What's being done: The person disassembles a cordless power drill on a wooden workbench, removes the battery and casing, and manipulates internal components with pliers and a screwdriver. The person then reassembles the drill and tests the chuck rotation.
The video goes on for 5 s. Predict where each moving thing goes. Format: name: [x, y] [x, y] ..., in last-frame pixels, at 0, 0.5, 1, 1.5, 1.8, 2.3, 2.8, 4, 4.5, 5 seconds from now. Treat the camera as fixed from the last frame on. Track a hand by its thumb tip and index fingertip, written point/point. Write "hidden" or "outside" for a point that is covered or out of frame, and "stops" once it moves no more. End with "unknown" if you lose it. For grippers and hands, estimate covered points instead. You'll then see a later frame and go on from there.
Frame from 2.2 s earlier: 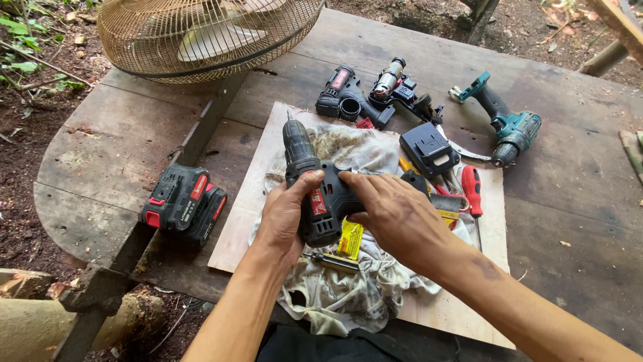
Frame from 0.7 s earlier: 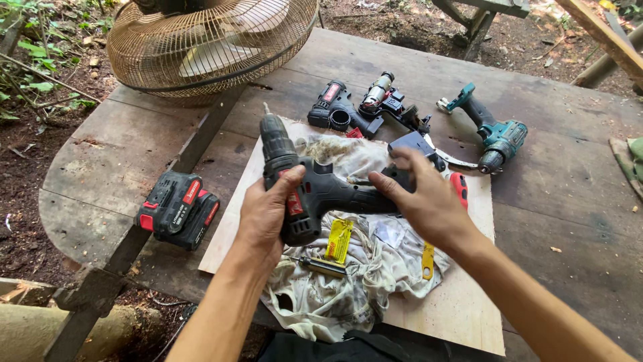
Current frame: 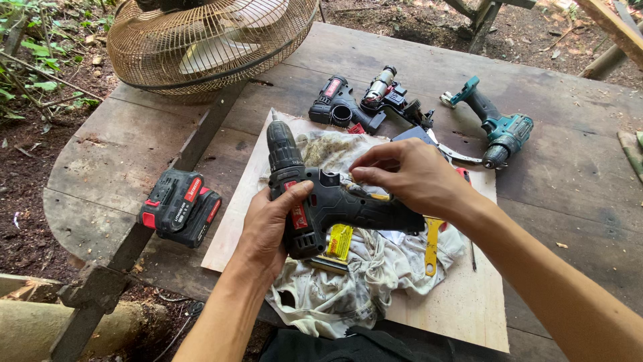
black drill casing half with red label: [332, 207] [342, 218] [324, 207] [368, 140] [363, 182] [350, 177] stops
left hand: [306, 185]/[308, 181] [316, 198]/[319, 190] [284, 167]/[305, 179] [298, 184]/[304, 187] [309, 203]/[303, 194] [313, 198]/[306, 190] [317, 202]/[311, 193] [323, 216]/[318, 196] [323, 220]/[321, 196] [322, 222]/[320, 203]
right hand: [356, 176]/[352, 171] [347, 196]/[343, 188] [333, 233]/[340, 190] [379, 160]/[396, 137] [380, 193]/[391, 177] [339, 206]/[333, 177] [332, 219]/[326, 178] [335, 223]/[328, 177] [330, 227]/[328, 180] [336, 227]/[337, 184]

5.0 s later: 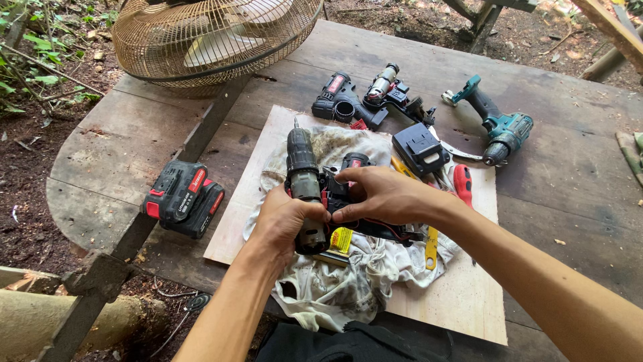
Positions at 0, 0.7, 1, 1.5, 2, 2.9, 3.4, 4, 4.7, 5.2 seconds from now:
black cordless drill: [312, 197] [308, 195] [309, 194] [308, 195] [301, 187] [313, 191] [313, 191] [313, 189] stops
left hand: [323, 216]/[321, 197] [327, 202]/[317, 189] [328, 203]/[320, 193] [328, 203]/[319, 193] [317, 191]/[306, 179] [312, 188]/[318, 178] [316, 184]/[319, 177] [317, 184]/[318, 178] [319, 180]/[312, 177] [320, 178]/[314, 171]
right hand: [337, 221]/[338, 179] [333, 240]/[334, 175] [339, 225]/[338, 180] [340, 226]/[342, 183] [345, 178]/[348, 136] [339, 192]/[349, 176] [339, 205]/[340, 176] [338, 200]/[349, 180] [338, 206]/[346, 182] [338, 205]/[348, 180]

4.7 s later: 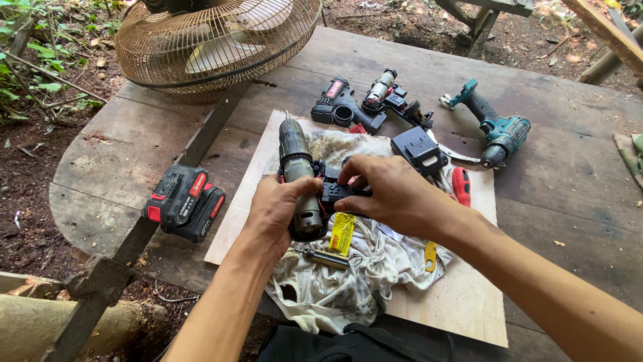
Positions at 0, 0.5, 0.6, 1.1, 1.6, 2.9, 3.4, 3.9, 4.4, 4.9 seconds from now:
black cordless drill: [310, 192] [311, 188] [311, 186] [320, 194] [320, 197] [324, 198] [321, 201] [322, 195] [318, 190] [317, 196]
left hand: [319, 182]/[312, 180] [320, 180]/[314, 174] [317, 182]/[313, 171] [323, 188]/[321, 178] [325, 192]/[322, 183] [333, 196]/[326, 184] [327, 190]/[327, 188] [338, 213]/[325, 186] [336, 214]/[294, 161] [307, 173]/[301, 166]
right hand: [338, 208]/[346, 184] [338, 207]/[348, 182] [340, 195]/[354, 174] [338, 206]/[340, 192] [343, 210]/[349, 196] [337, 203]/[339, 185] [349, 218]/[342, 167] [354, 216]/[345, 166] [342, 216]/[338, 161] [342, 211]/[339, 143]

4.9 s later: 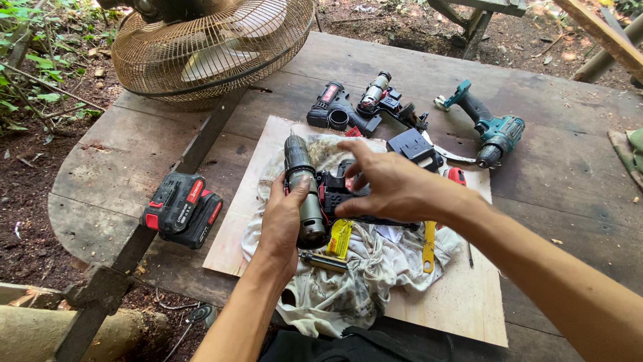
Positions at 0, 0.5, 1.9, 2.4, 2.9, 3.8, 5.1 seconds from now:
black cordless drill: [314, 199] [304, 200] [297, 181] [298, 181] [298, 177] [286, 177] [289, 176]
black drill casing half with red label: [351, 177] [361, 185] [319, 192] [320, 191] [321, 188] [314, 182] [315, 183]
left hand: [304, 176]/[298, 169] [270, 175]/[284, 168] [250, 155]/[296, 152] [273, 156]/[293, 154] [271, 153]/[286, 152] [275, 163]/[261, 157] [265, 147]/[281, 146]
right hand: [339, 213]/[335, 147] [401, 204]/[386, 178] [350, 213]/[334, 164] [352, 211]/[338, 160] [347, 213]/[337, 163] [379, 210]/[369, 143] [345, 207]/[332, 160]

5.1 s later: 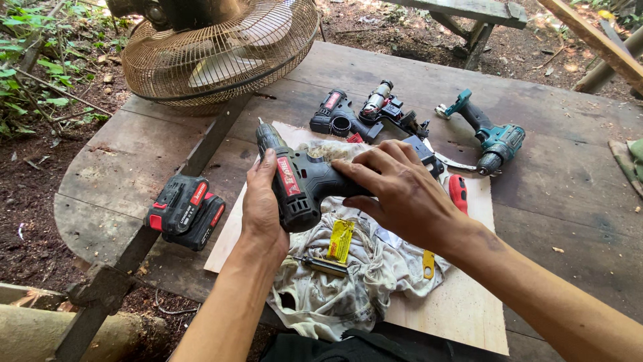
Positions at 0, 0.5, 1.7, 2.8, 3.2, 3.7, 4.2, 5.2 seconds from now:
black cordless drill: [291, 177] [299, 177] [300, 177] [305, 180] [308, 179] [310, 183] [308, 183] [306, 187]
black drill casing half with red label: [316, 181] [322, 182] [323, 183] [328, 187] [330, 187] [333, 192] [330, 193] [329, 197]
left hand: [268, 148]/[284, 148] [285, 157]/[276, 152] [288, 155]/[282, 154] [292, 161]/[287, 157] [272, 167]/[294, 154] [307, 173]/[288, 161] [304, 174]/[307, 168] [306, 178]/[305, 173]
right hand: [345, 207]/[333, 161] [349, 206]/[338, 161] [341, 203]/[324, 157] [333, 218]/[333, 153] [342, 219]/[331, 155] [345, 223]/[331, 158] [342, 212]/[330, 154] [337, 225]/[326, 158]

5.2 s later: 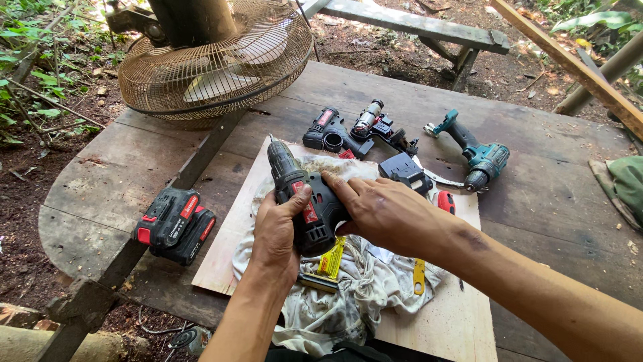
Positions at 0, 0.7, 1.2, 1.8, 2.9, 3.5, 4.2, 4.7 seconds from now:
black cordless drill: [306, 195] [310, 191] [318, 180] [314, 169] [314, 164] [320, 166] [328, 171] [323, 179]
black drill casing half with red label: [329, 205] [331, 199] [338, 182] [331, 172] [328, 171] [334, 175] [349, 189] [344, 194]
left hand: [306, 186]/[306, 182] [319, 191]/[309, 180] [310, 169]/[321, 163] [305, 151]/[321, 156] [333, 198]/[309, 145] [309, 164]/[312, 154] [332, 187]/[323, 163] [334, 181]/[327, 175]
right hand: [337, 232]/[327, 167] [345, 216]/[339, 161] [352, 209]/[343, 148] [342, 199]/[347, 150] [328, 207]/[346, 171] [332, 205]/[345, 153] [335, 184]/[340, 188] [339, 206]/[338, 166]

